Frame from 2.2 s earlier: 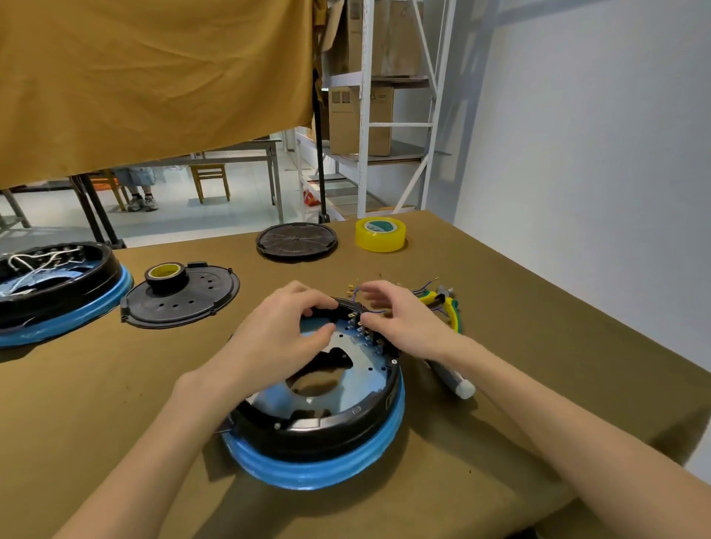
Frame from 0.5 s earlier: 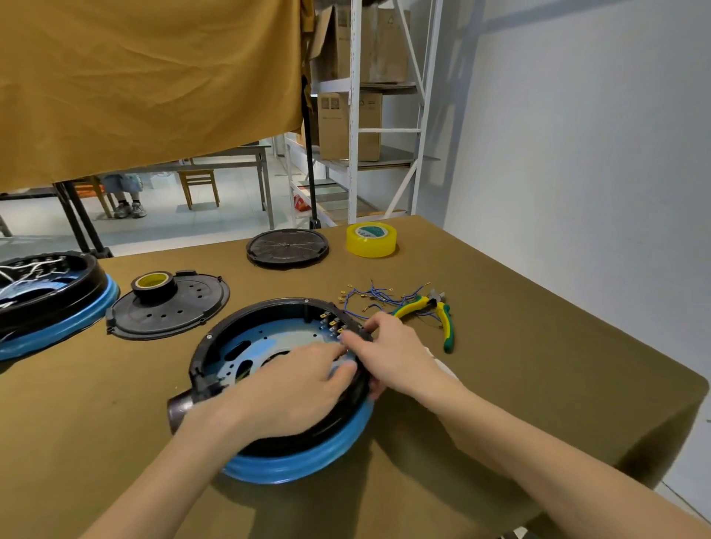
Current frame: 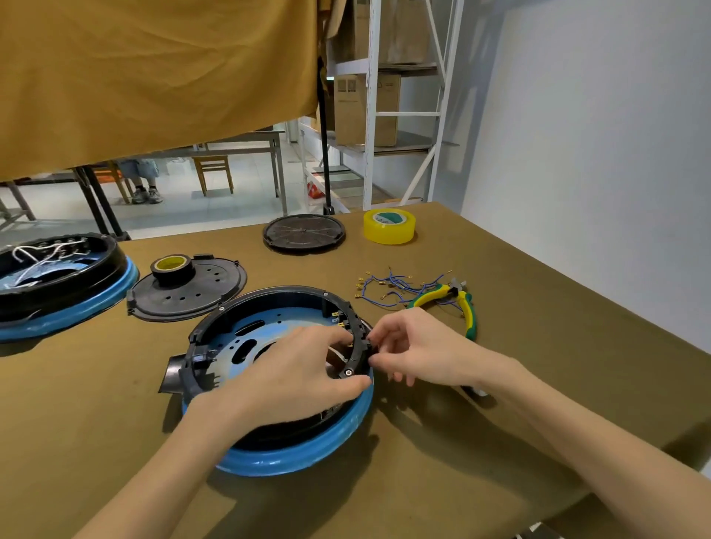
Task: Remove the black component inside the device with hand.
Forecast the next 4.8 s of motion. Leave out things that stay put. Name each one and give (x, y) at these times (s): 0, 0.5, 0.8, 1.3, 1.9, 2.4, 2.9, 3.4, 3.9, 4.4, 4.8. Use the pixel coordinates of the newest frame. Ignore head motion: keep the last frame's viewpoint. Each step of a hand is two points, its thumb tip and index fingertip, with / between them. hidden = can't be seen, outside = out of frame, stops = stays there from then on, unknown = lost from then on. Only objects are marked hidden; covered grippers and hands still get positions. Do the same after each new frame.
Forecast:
round blue and black device housing: (278, 378) (274, 346) (274, 344) (275, 344) (278, 345) (278, 346) (277, 346) (277, 346) (277, 344) (277, 339) (277, 338)
yellow and green cutting pliers: (455, 298) (455, 298) (455, 298) (455, 298) (455, 298) (451, 293) (455, 286) (495, 304) (500, 300) stops
left hand: (375, 375)/(368, 353) (346, 348)/(346, 335) (346, 345)/(336, 338) (346, 348)/(349, 341) (346, 346)/(331, 348) (347, 346)/(332, 348) (346, 345)/(329, 349) (346, 347)/(328, 351) (351, 348)/(343, 342) (344, 350)/(334, 346) (347, 348)/(334, 353)
right hand: (368, 357)/(366, 351) (348, 350)/(345, 348) (345, 351)/(344, 349) (352, 350)/(353, 355) (395, 307)/(403, 311) (401, 312)/(420, 320) (462, 286)/(465, 289) (498, 293)/(489, 290) (356, 311)/(354, 312) (342, 339)/(356, 341) (343, 342)/(347, 339)

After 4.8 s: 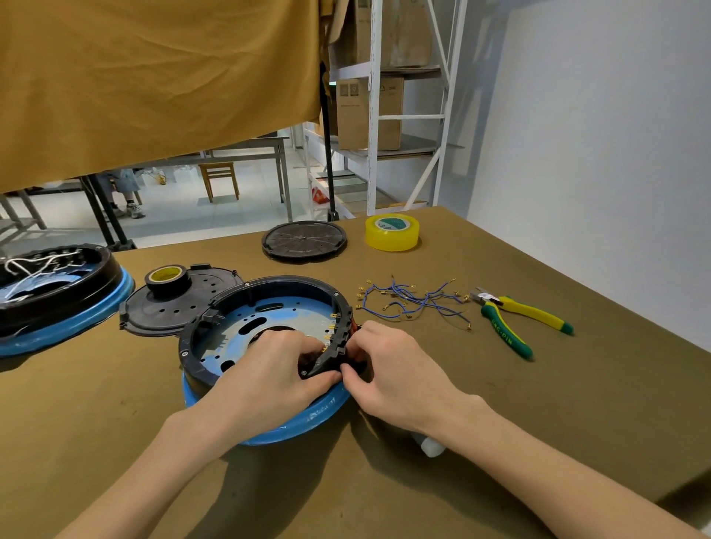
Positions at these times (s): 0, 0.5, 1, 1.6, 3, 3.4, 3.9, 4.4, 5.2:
small black and red rocker switch: hidden hidden (348, 358) (347, 358) (412, 321) (424, 326) (422, 316) stops
left hand: (343, 368)/(330, 372) (345, 367)/(334, 373) (342, 365)/(340, 366) (342, 365)/(327, 377) (345, 368)/(329, 331) (341, 366)/(341, 320) (341, 365)/(340, 319) (343, 365)/(341, 334) (342, 365)/(347, 329)
right hand: (339, 360)/(344, 357) (343, 364)/(344, 359) (341, 365)/(344, 360) (342, 368)/(343, 355) (418, 318)/(418, 313) (420, 334)/(425, 324) (435, 317)/(422, 309) (349, 356)/(351, 347) (348, 349)/(353, 349)

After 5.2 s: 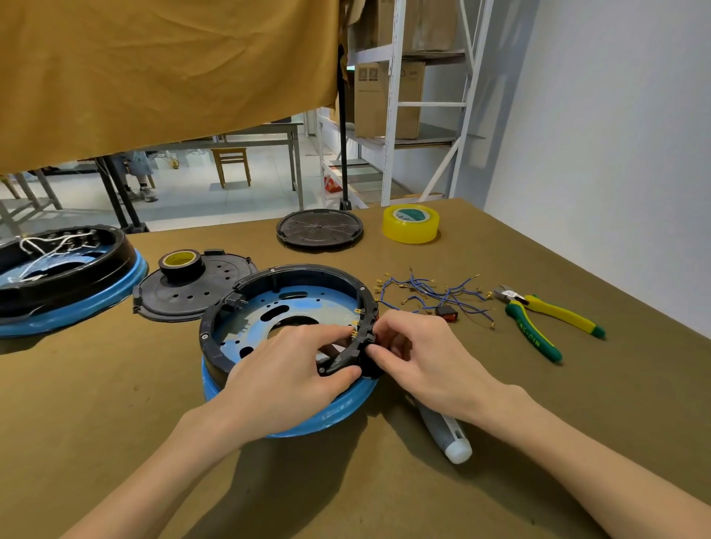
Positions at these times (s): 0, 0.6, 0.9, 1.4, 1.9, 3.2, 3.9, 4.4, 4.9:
small black and red rocker switch: hidden hidden hidden (371, 353) (368, 350) (367, 350) (372, 343) (462, 315) (458, 317)
left hand: (364, 362)/(368, 324) (361, 361)/(369, 316) (361, 362)/(367, 315) (361, 362)/(373, 323) (361, 358)/(364, 319) (357, 361)/(355, 321) (359, 360)/(369, 330) (361, 360)/(356, 299) (360, 360)/(360, 313)
right hand: (370, 345)/(375, 346) (372, 347)/(376, 341) (372, 342)/(374, 341) (372, 342)/(371, 339) (368, 347)/(372, 323) (365, 345)/(375, 344) (373, 347)/(373, 339) (461, 314)/(465, 303) (453, 325)/(456, 315)

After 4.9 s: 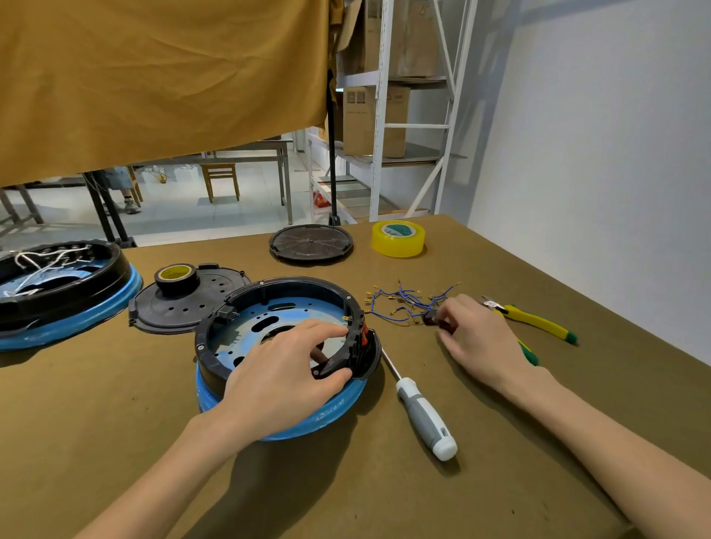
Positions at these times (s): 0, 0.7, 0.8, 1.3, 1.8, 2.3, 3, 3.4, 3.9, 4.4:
round blue and black device housing: (286, 357) (287, 357) (286, 357) (277, 351) stops
left hand: (353, 366)/(353, 322) (355, 366)/(340, 311) (357, 356)/(350, 318) (341, 351)/(356, 342) (345, 340)/(347, 335) (343, 342)/(348, 326) (345, 340)/(347, 312) (345, 340)/(347, 319) (345, 344)/(346, 317) (346, 346)/(341, 328)
right hand: (439, 333)/(441, 324) (380, 329)/(376, 325) (365, 332)/(364, 330) (348, 352)/(351, 346) (349, 341)/(348, 342) (350, 343)/(348, 336) (349, 341)/(350, 340) stops

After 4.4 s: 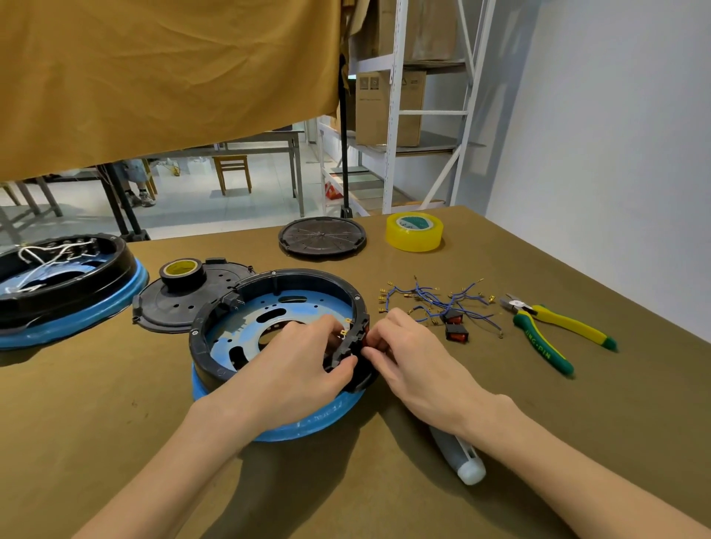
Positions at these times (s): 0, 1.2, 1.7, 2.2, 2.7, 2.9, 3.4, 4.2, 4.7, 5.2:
small black and red rocker switch: hidden hidden hidden hidden (364, 344) (366, 345) (366, 343) (366, 342) (365, 342) (353, 357)
left hand: (359, 351)/(353, 331) (359, 349)/(359, 340) (359, 348)/(361, 348) (359, 353)/(354, 327) (357, 349)/(355, 325) (355, 349)/(354, 328) (357, 349)/(353, 320) (361, 350)/(344, 331) (360, 353)/(348, 336) (347, 362)/(342, 346)
right hand: (362, 344)/(366, 344) (359, 350)/(364, 344) (359, 348)/(366, 347) (359, 350)/(367, 350) (359, 349)/(362, 344) (356, 349)/(362, 351) (361, 352)/(365, 349) (363, 346)/(372, 351) (363, 352)/(366, 354) (352, 368)/(345, 340)

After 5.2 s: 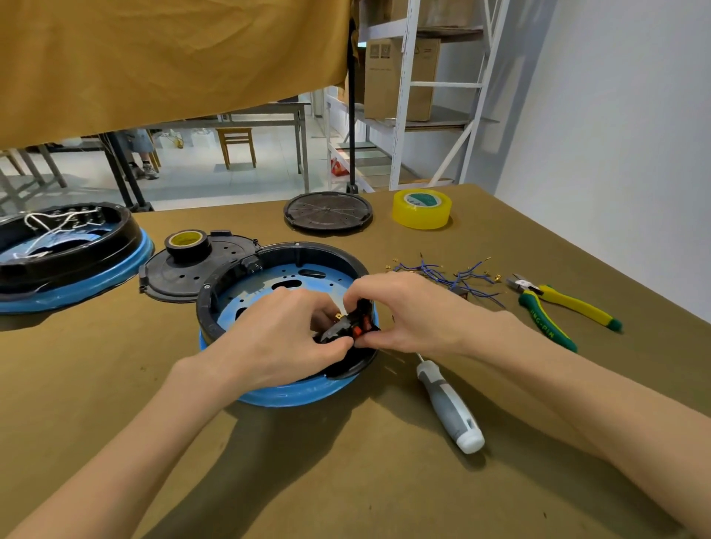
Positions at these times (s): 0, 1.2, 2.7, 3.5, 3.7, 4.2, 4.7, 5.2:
small black and red rocker switch: (358, 330) hidden (358, 342) (363, 341) (364, 341) (372, 344) (446, 294) (451, 318)
left hand: (352, 334)/(347, 319) (352, 357)/(324, 291) (353, 352)/(350, 340) (351, 354)/(358, 328) (351, 352)/(353, 329) (352, 350)/(361, 332) (362, 340)/(358, 308) (361, 340)/(358, 306)
right hand: (356, 340)/(350, 313) (349, 338)/(331, 322) (356, 348)/(352, 319) (349, 353)/(342, 321) (351, 352)/(342, 324) (352, 362)/(379, 335) (448, 299)/(449, 297) (451, 323)/(448, 313)

